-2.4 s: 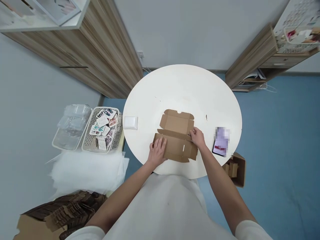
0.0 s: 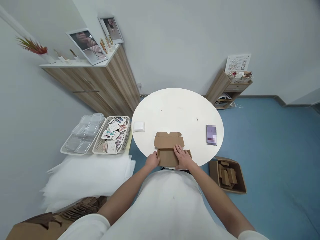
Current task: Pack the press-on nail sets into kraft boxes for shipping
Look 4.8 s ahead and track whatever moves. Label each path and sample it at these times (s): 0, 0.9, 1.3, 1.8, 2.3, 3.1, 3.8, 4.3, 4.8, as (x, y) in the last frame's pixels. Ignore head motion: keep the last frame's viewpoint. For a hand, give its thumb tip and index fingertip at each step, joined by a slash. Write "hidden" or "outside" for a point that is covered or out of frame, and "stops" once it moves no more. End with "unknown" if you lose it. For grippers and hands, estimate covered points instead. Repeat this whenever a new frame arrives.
kraft cardboard mailer box: (169, 151) (172, 148) (173, 147) (173, 147) (176, 144) (180, 133) (183, 130) stops
left hand: (158, 157)/(158, 156) (167, 165)/(162, 146) (170, 164)/(164, 145) (171, 164)/(161, 150) (176, 157)/(167, 148) (182, 147)/(172, 137) (153, 140)/(151, 137) (135, 128)/(132, 125) (140, 131)/(136, 127)
right hand: (175, 170)/(173, 147) (188, 153)/(192, 145) (183, 154)/(184, 150) (183, 154)/(185, 154) (186, 152)/(187, 147) (191, 147)/(194, 138) (187, 137)/(196, 132) (147, 128)/(147, 130) (144, 129)/(147, 128)

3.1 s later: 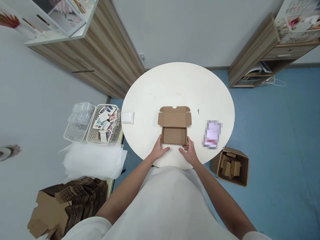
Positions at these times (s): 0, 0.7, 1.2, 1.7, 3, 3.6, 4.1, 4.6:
white foam-wrapped packet: (128, 117) (128, 117) (128, 117) (128, 120) (170, 135) (173, 137) (172, 139) (169, 141)
left hand: (169, 147)/(162, 133) (138, 136)/(138, 131) (123, 120)/(120, 115) (128, 123)/(125, 117) (164, 137)/(165, 133) (170, 146)/(173, 138) (171, 148)/(173, 139) (156, 121)/(160, 122)
right hand: (180, 149)/(188, 136) (175, 140)/(188, 134) (133, 122)/(135, 122) (130, 122)/(135, 120) (177, 140)/(175, 137) (177, 145)/(176, 139) (176, 145)/(176, 139) (195, 120)/(193, 120)

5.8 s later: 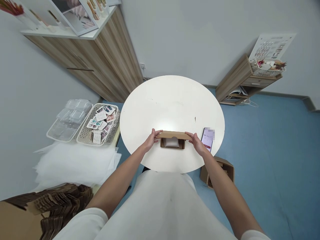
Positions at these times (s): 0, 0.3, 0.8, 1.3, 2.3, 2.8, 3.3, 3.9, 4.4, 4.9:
kraft cardboard mailer box: (173, 139) (172, 142) (172, 143) (172, 142) (173, 144) (171, 143) (170, 148) (169, 154) (196, 166) (264, 205)
left hand: (154, 129)/(163, 131) (163, 143)/(163, 138) (163, 150)/(161, 139) (164, 148)/(160, 137) (160, 141)/(162, 138) (160, 143)/(160, 139) (161, 153)/(158, 149) (160, 157)/(158, 149) (190, 164)/(188, 154) (260, 205)/(258, 187)
right hand: (195, 133)/(185, 133) (185, 142)/(182, 139) (182, 149)/(183, 141) (184, 148)/(185, 139) (187, 142)/(184, 141) (184, 146)/(184, 141) (180, 158)/(181, 154) (178, 161)/(180, 152) (207, 175)/(210, 169) (269, 219)/(280, 224)

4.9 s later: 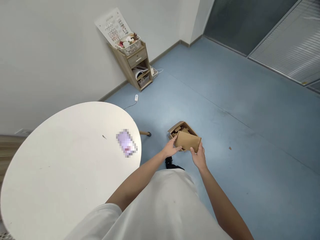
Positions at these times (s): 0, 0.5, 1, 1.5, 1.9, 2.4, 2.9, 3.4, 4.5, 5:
pink press-on nail card: hidden hidden hidden hidden hidden outside outside outside outside (40, 237)
left hand: (181, 147)/(177, 135) (152, 153)/(139, 140) (64, 236)/(63, 226) outside outside outside outside outside outside/(38, 229) outside/(39, 237)
right hand: (192, 148)/(200, 142) (169, 145)/(175, 134) (85, 212)/(86, 202) outside outside outside outside outside (55, 229)/(66, 223) (47, 232)/(59, 220)

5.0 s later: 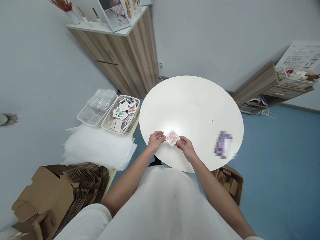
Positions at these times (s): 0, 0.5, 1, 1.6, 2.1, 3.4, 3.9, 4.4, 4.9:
pink press-on nail card: (173, 138) (158, 135) (153, 131) (151, 129) (150, 127) (149, 120) stops
left hand: (166, 137)/(164, 133) (154, 134)/(154, 134) (149, 134)/(150, 130) (147, 135)/(147, 128) (145, 137)/(148, 131) (145, 131)/(146, 124) (145, 135)/(145, 128) (130, 143)/(131, 138) (95, 139)/(94, 132)
right hand: (178, 141)/(177, 139) (163, 132)/(162, 132) (154, 135)/(157, 125) (153, 134)/(155, 124) (149, 139)/(151, 131) (149, 132)/(150, 124) (154, 136)/(154, 129) (141, 137)/(138, 135) (108, 131)/(108, 128)

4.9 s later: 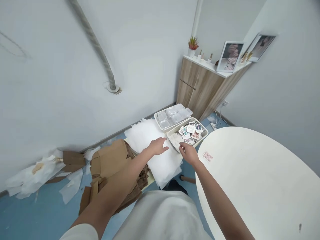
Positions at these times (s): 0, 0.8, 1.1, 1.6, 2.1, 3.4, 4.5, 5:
small clear plastic case: (165, 124) (165, 124) (165, 124) (164, 123) (165, 129) (245, 228) outside outside
left hand: (168, 147)/(167, 139) (161, 127)/(160, 123) (160, 128)/(161, 124) (160, 127)/(160, 122) (161, 133)/(160, 126) (243, 205)/(241, 198) outside/(265, 221) outside/(274, 228)
right hand: (180, 147)/(179, 143) (168, 127)/(169, 123) (167, 127)/(169, 123) (168, 124)/(169, 121) (171, 129)/(174, 125) (254, 238)/(254, 225) outside outside

